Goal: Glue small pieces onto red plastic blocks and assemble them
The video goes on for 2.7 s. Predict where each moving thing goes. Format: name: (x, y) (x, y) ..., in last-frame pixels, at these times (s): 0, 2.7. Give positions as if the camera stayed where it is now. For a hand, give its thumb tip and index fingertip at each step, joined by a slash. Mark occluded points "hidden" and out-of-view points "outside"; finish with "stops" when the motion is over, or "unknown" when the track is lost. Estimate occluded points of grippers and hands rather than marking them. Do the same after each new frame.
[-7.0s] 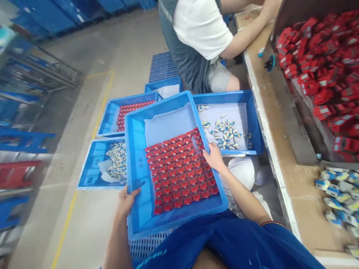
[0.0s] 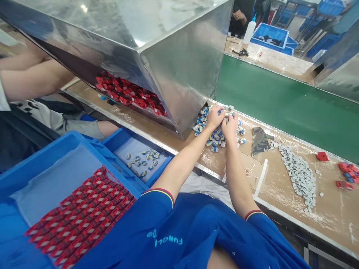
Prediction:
left hand: (224, 112)/(226, 112) (151, 151)/(142, 147)
right hand: (225, 119)/(224, 117) (257, 127)/(257, 121)

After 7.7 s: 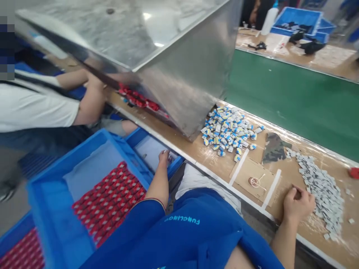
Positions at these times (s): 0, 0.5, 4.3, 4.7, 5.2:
red plastic block: hidden hidden (156, 123) (213, 184) (234, 175)
right hand: (294, 188)/(292, 186) (293, 187)/(292, 182) (295, 191)/(291, 189) (294, 190)/(290, 187) (290, 200)/(285, 196)

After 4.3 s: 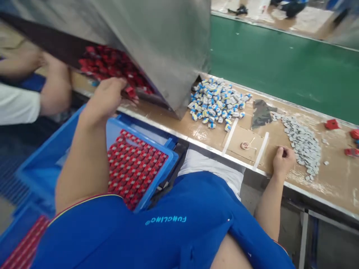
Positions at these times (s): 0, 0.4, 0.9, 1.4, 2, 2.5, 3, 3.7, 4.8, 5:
red plastic block: (129, 90) (204, 148) (224, 142) (232, 146) (233, 142) (233, 144) (232, 146) stops
thin glue stick: hidden hidden (251, 147) (251, 147) (252, 144) (253, 146) (248, 148) (240, 147) (252, 148) (252, 148)
left hand: (111, 77)/(137, 97) (200, 131)/(209, 147) (225, 129)/(232, 138) (234, 151)/(235, 140) (235, 147)/(234, 139) (236, 149)/(232, 140) (235, 152)/(230, 143) stops
right hand: (281, 148)/(278, 148) (280, 148)/(276, 147) (277, 155)/(272, 154) (264, 154)/(267, 148) (254, 144)/(251, 144) (256, 144)/(257, 147) (253, 147)/(254, 150) (242, 147)/(242, 150) (318, 178)/(316, 178) (306, 174)/(307, 178)

